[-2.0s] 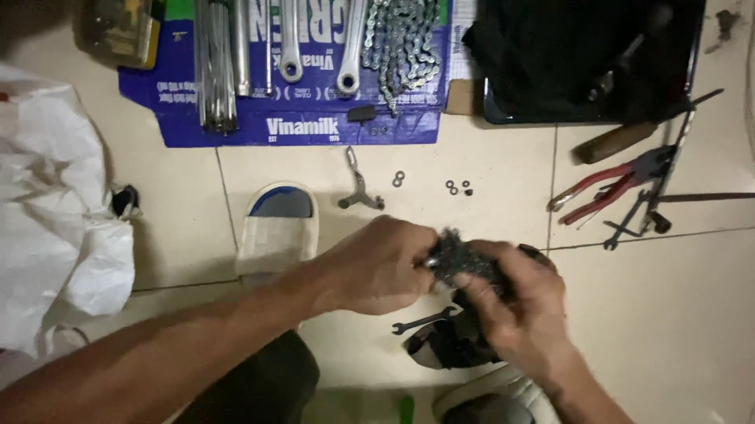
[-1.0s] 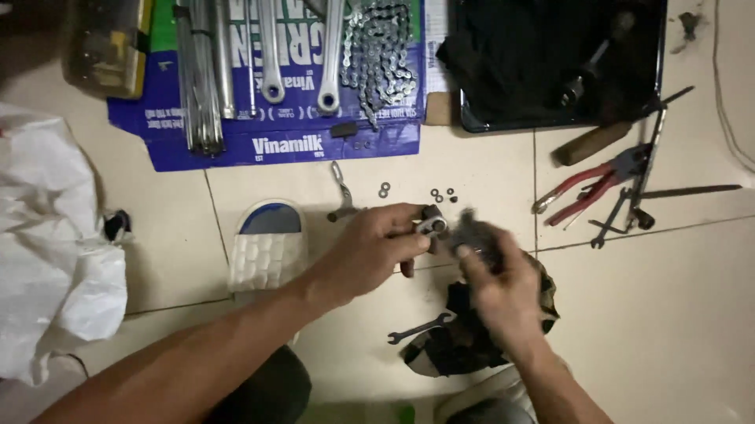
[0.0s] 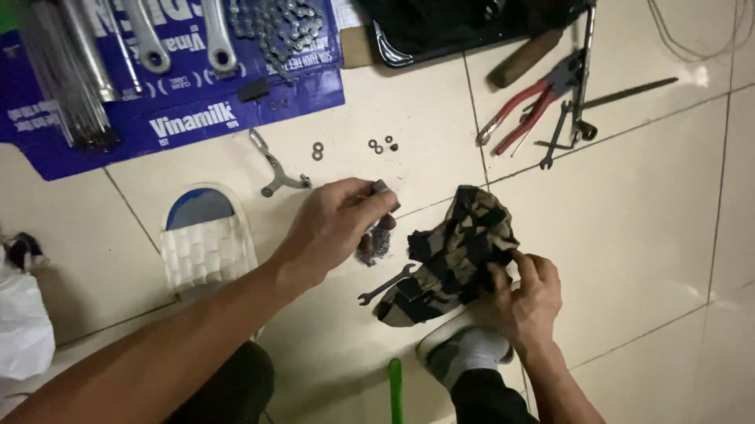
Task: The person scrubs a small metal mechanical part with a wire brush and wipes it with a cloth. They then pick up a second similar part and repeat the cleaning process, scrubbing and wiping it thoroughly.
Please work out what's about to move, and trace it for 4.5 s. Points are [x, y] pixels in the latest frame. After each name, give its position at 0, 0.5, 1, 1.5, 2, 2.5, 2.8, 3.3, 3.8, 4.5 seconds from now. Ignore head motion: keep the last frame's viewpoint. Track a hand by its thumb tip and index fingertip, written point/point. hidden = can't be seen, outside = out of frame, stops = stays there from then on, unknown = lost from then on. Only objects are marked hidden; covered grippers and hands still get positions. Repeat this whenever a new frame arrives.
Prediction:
camouflage cloth: [458, 257] [464, 249] [485, 242] [511, 228] [507, 226] [485, 233] [486, 240] [483, 246] [482, 243] [502, 227]
C-shaped metal brake arm: [381, 203] [381, 223] [422, 231] [469, 241] [469, 236] hidden hidden hidden [451, 252] [454, 242]
left hand: [390, 197]/[393, 211] [391, 237]/[392, 224] [456, 278]/[449, 268] [474, 262]/[479, 247] [476, 257]/[483, 243] [454, 284]/[456, 258] [458, 301]/[461, 291] [452, 296]/[453, 283] [439, 275]/[451, 258] [444, 262]/[477, 239]
right hand: [494, 269]/[513, 254] [451, 315]/[456, 306] [488, 278]/[495, 250] [550, 221]/[539, 221] [531, 223]/[526, 222] [492, 257]/[488, 230] [486, 287]/[495, 258] [490, 273]/[486, 260] [495, 245]/[478, 227] [524, 235]/[505, 217]

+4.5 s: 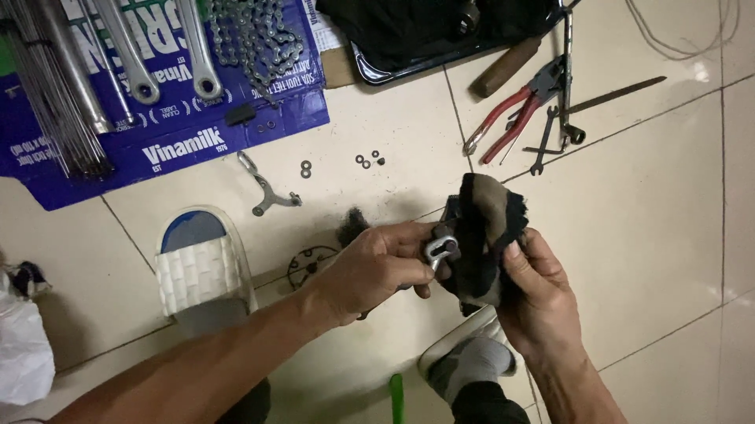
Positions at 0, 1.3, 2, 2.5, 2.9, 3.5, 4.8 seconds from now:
steel wool scrubber: [353, 227] [353, 227] [353, 227] [353, 227] [353, 227] [353, 227] [414, 219]
C-shaped metal brake arm: [439, 254] [458, 258] [452, 276] [427, 245] [421, 247] [387, 195] [398, 240]
left hand: [429, 274]/[461, 250] [456, 290]/[467, 272] [448, 289]/[460, 267] [410, 274]/[437, 217] [407, 277]/[433, 220] [392, 219]/[384, 169] [407, 254]/[386, 198]
right hand: [510, 244]/[492, 228] [489, 255]/[487, 242] [476, 242]/[485, 235] [486, 266]/[512, 235] [447, 264]/[445, 232] [362, 294]/[377, 243] [400, 222]/[422, 186]

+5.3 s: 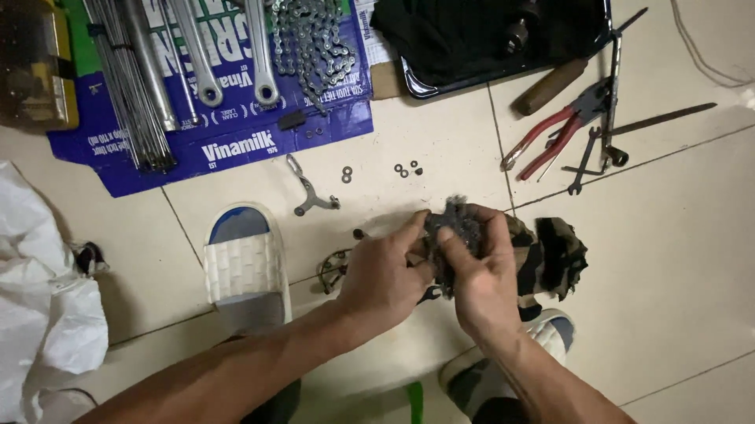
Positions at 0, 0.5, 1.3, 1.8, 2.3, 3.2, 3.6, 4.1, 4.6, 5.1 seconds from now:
steel wool scrubber: [454, 236] [477, 242] [487, 257] [389, 257] stops
C-shaped metal brake arm: [436, 241] [438, 235] [435, 236] [435, 240] [441, 251] [373, 211] [245, 150] [209, 139] [229, 170] [219, 182]
Y-shaped metal brake arm: [311, 197] [311, 197] [311, 197] [311, 197] [311, 197] [311, 197] [311, 197] [311, 197] [311, 197] [304, 183]
left hand: [426, 260]/[422, 207] [446, 261]/[433, 208] [437, 261]/[436, 213] [422, 265]/[450, 227] [443, 275]/[435, 221] [375, 224]/[385, 215] [242, 165]/[259, 153] [220, 159]/[213, 136] [217, 184]/[210, 152] [313, 179]/[286, 172]
right hand: [435, 234]/[450, 214] [479, 229]/[487, 204] [471, 255]/[484, 228] [459, 269]/[465, 227] [469, 260]/[467, 237] [448, 270]/[452, 238] [452, 268]/[451, 252] [446, 269]/[443, 257] [442, 271]/[440, 260] [442, 271]/[439, 264]

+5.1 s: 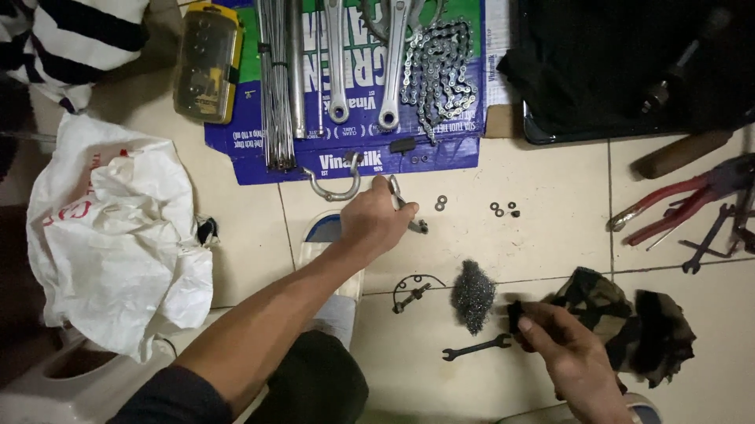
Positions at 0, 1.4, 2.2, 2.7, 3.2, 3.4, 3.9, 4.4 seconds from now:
Y-shaped metal brake arm: [402, 207] [388, 210] [389, 209] [392, 206] [426, 224] [445, 236] [506, 267] [509, 278]
black brake pad: [402, 145] [405, 148] [412, 159] [447, 192] [518, 266] [516, 267] [525, 264] [517, 263]
left hand: [412, 205]/[388, 194] [389, 208]/[398, 203] [392, 206]/[399, 202] [393, 202]/[399, 199] [425, 227]/[437, 232] [441, 240]/[455, 243] [491, 271]/[507, 265] [499, 281]/[505, 251]
right hand: [527, 325]/[522, 316] [421, 157]/[412, 135] [412, 173]/[416, 154] [430, 202]/[443, 182] [522, 280]/[518, 259] [524, 282]/[520, 257] [540, 274]/[518, 268] [537, 275]/[518, 281]

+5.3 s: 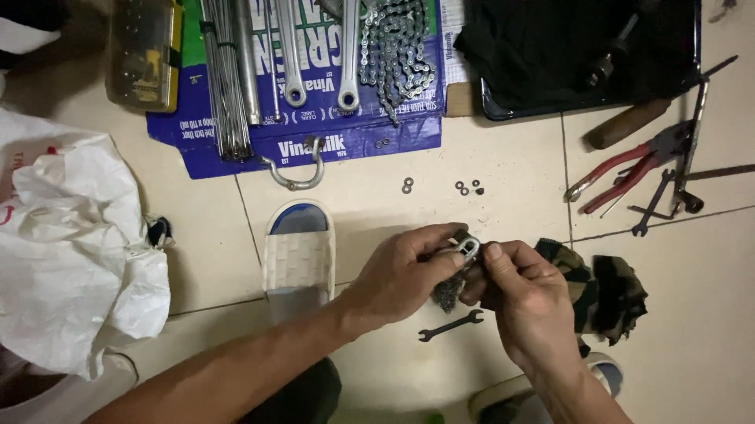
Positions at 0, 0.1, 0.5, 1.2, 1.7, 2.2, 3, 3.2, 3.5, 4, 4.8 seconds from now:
Y-shaped metal brake arm: [460, 254] [461, 254] [452, 265] [426, 245] [376, 229] [368, 222] [372, 215] stops
black brake pad: [466, 241] [466, 242] [452, 251] [429, 236] [385, 218] [376, 209] [374, 205] [377, 208] [387, 209] [381, 207] [376, 202]
small metal washer: [379, 144] [379, 144] [379, 144] [379, 144] hidden hidden [370, 205] [368, 205] [381, 207] [378, 206] hidden
small dark nut: [386, 141] [386, 141] [386, 141] [386, 141] [386, 141] [386, 141] [386, 141] [386, 141] [386, 141] [393, 138] [380, 204]
left hand: [454, 263]/[465, 235] [454, 262]/[473, 246] [445, 271]/[457, 262] [426, 254]/[435, 254] [383, 225]/[381, 223] [377, 219]/[374, 213] [384, 219]/[382, 210] [386, 223]/[384, 213] [385, 221]/[380, 215] [380, 220]/[379, 213] [385, 218]/[380, 208]
right hand: [493, 249]/[479, 257] [494, 248]/[478, 258] [479, 258]/[463, 265] [455, 227]/[444, 227] [395, 150]/[388, 146] [392, 144]/[393, 147] [387, 211]/[383, 205] [384, 209]/[376, 204] [406, 167]/[408, 159] [398, 143]/[397, 139] [395, 212]/[388, 201]

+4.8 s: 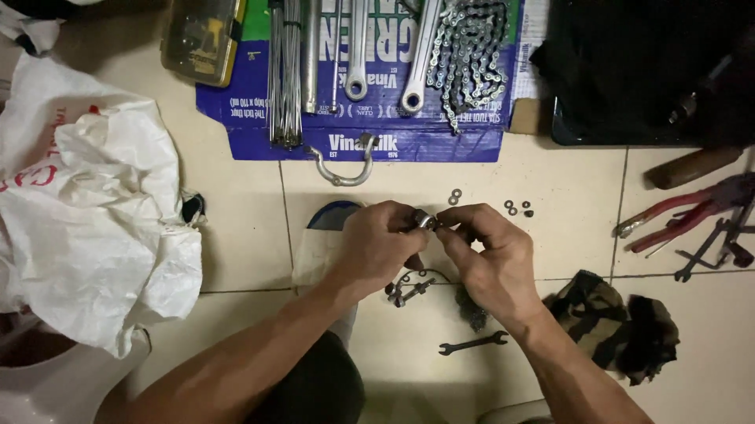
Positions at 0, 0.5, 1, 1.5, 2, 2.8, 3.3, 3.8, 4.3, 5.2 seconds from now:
Y-shaped metal brake arm: [420, 227] [422, 228] [425, 229] [423, 233] [419, 235] [423, 235] [424, 236] [425, 237] stops
small dark nut: [434, 224] [452, 227] [443, 230] [435, 230] [428, 233] [431, 233] [434, 233] [434, 236] hidden hidden
left hand: [431, 236]/[422, 222] [430, 235]/[422, 222] [431, 241]/[422, 226] [432, 241]/[418, 226] [431, 243]/[415, 231] [429, 243]/[419, 231] [425, 250]/[418, 241] [431, 254]/[418, 242] [430, 246]/[415, 235] [438, 251]/[426, 240]
right hand: [444, 233]/[440, 220] [466, 226]/[453, 222] [454, 233]/[446, 226] [446, 235]/[440, 228] [437, 242]/[427, 234] [439, 241]/[436, 238] [444, 245]/[443, 232] [441, 248]/[444, 243] [438, 224]/[441, 254] [442, 242]/[445, 262]

